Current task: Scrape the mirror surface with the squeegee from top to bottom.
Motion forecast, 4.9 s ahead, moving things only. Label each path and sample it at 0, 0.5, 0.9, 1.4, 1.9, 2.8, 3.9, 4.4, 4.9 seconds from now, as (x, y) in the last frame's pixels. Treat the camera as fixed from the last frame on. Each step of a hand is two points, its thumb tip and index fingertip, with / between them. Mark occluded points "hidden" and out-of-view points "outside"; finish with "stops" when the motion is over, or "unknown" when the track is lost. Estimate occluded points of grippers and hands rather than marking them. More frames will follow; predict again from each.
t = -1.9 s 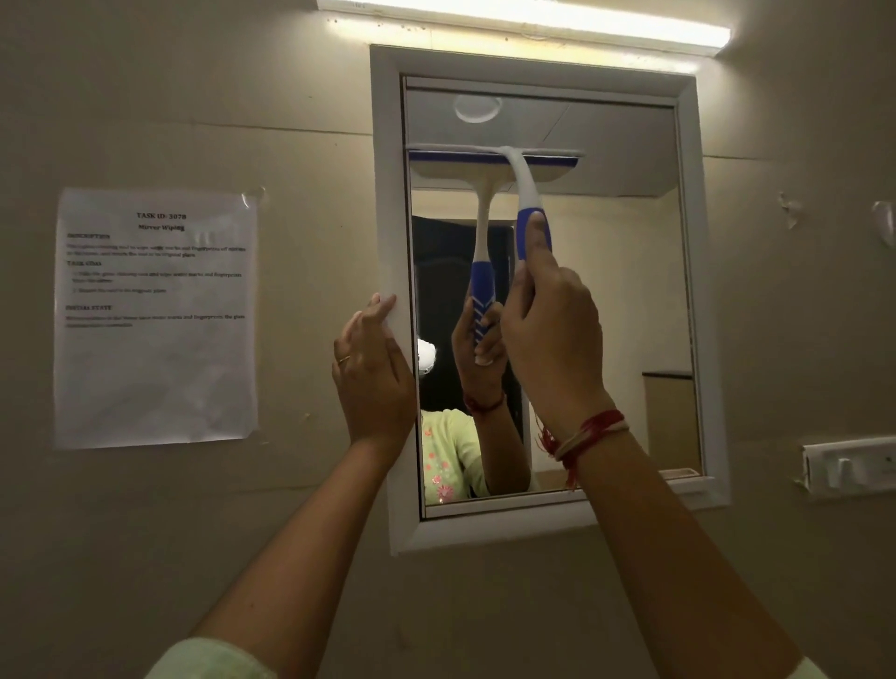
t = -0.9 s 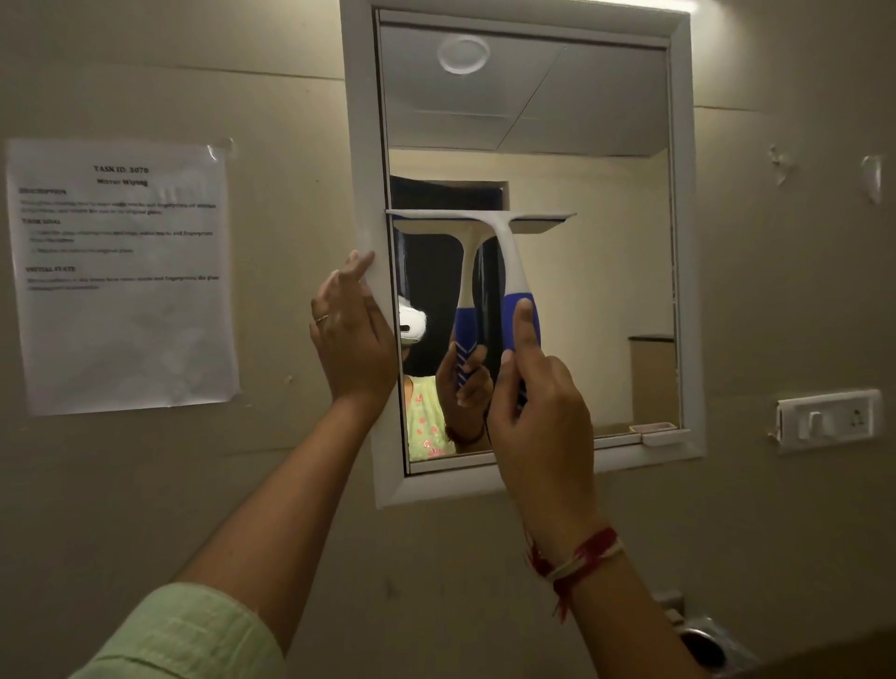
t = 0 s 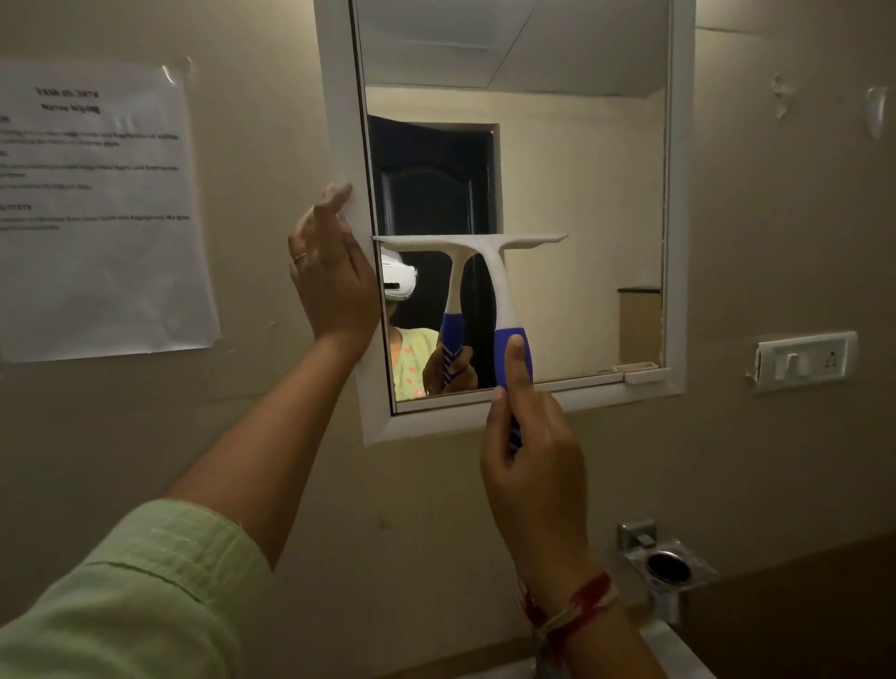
white squeegee with blue handle: (507, 321) (516, 391) (524, 441) (528, 460) (531, 479) (610, 71) outside (602, 70) (606, 170)
right hand: (487, 405)/(527, 339) (504, 474)/(542, 407) (516, 525)/(547, 454) unknown

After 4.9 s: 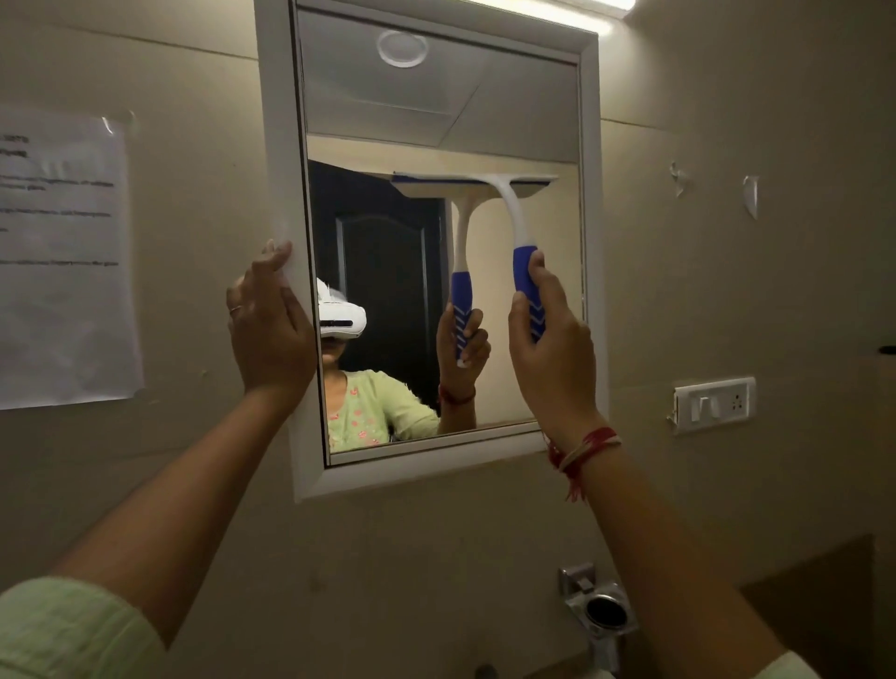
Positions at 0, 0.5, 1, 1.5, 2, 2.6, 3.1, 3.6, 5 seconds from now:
white squeegee with blue handle: (524, 241) (531, 299) (534, 359) (537, 406) (539, 427) (546, 475) (552, 511) (555, 520) (555, 108)
right hand: (512, 296)/(539, 251) (523, 354)/(550, 305) (529, 414)/(548, 371) (529, 465)/(549, 415) (534, 493)/(550, 443) (537, 543)/(551, 491) (544, 581)/(556, 528) (553, 589)/(565, 535) (549, 155)/(572, 122)

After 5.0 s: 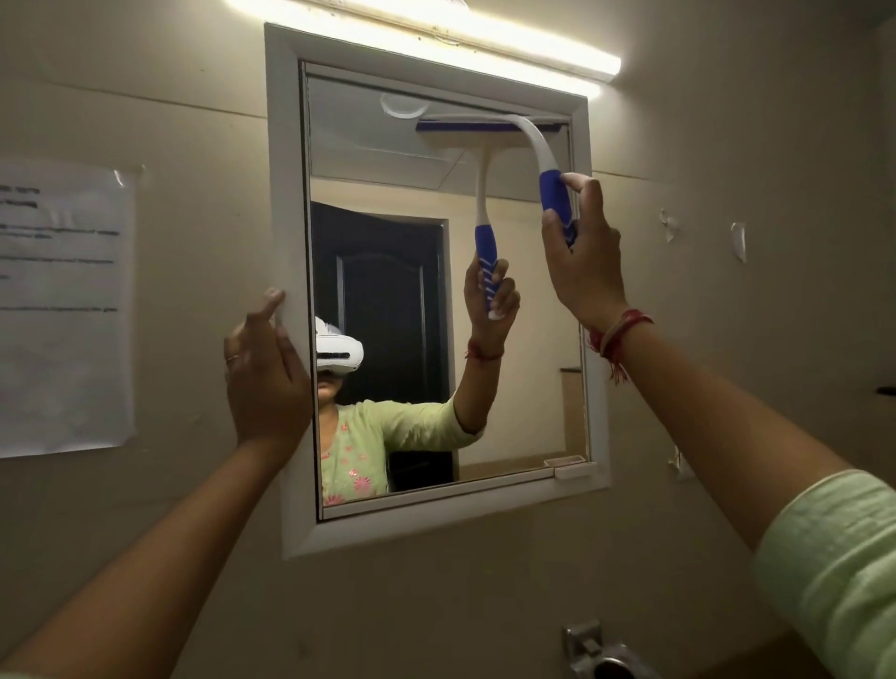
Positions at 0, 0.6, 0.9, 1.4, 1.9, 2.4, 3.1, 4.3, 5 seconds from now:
white squeegee with blue handle: (549, 167) (552, 181) (562, 201) (568, 246) (572, 311) (569, 379) (570, 447) (583, 547) (588, 573)
right hand: (544, 209)/(565, 179) (545, 225)/(562, 201) (554, 246)/(570, 220) (563, 292)/(580, 263) (567, 360)/(583, 326) (566, 434)/(579, 394) (566, 510)/(582, 462) (580, 622)/(590, 563) (588, 652)/(597, 588)

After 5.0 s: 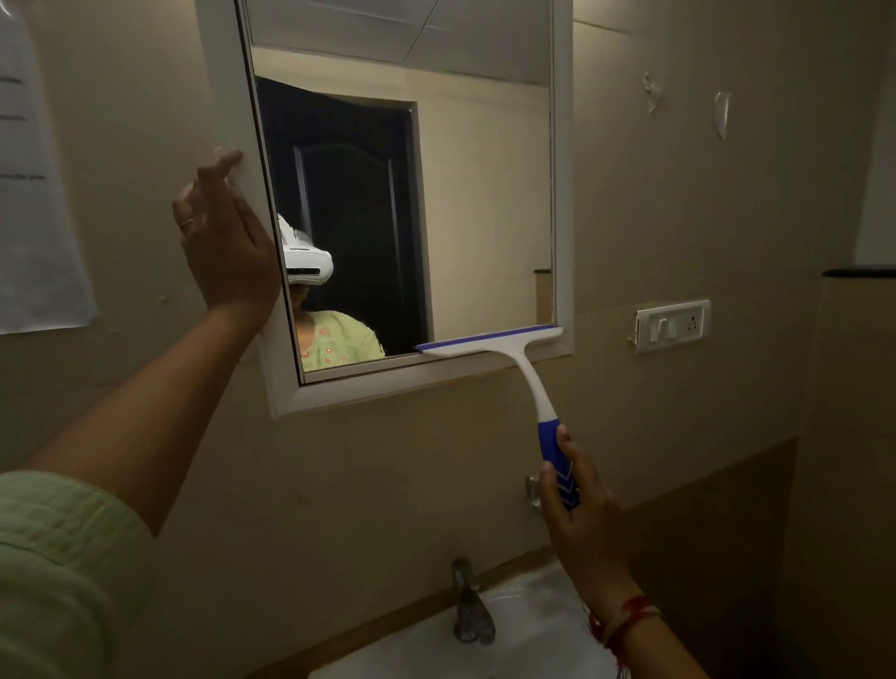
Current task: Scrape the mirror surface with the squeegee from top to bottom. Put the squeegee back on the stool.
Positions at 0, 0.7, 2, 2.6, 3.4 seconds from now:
white squeegee with blue handle: (546, 414) (554, 308) outside outside outside
left hand: (225, 186)/(227, 155) (231, 186)/(234, 158) outside outside outside
right hand: (542, 470)/(553, 426) (536, 363)/(564, 330) outside outside outside

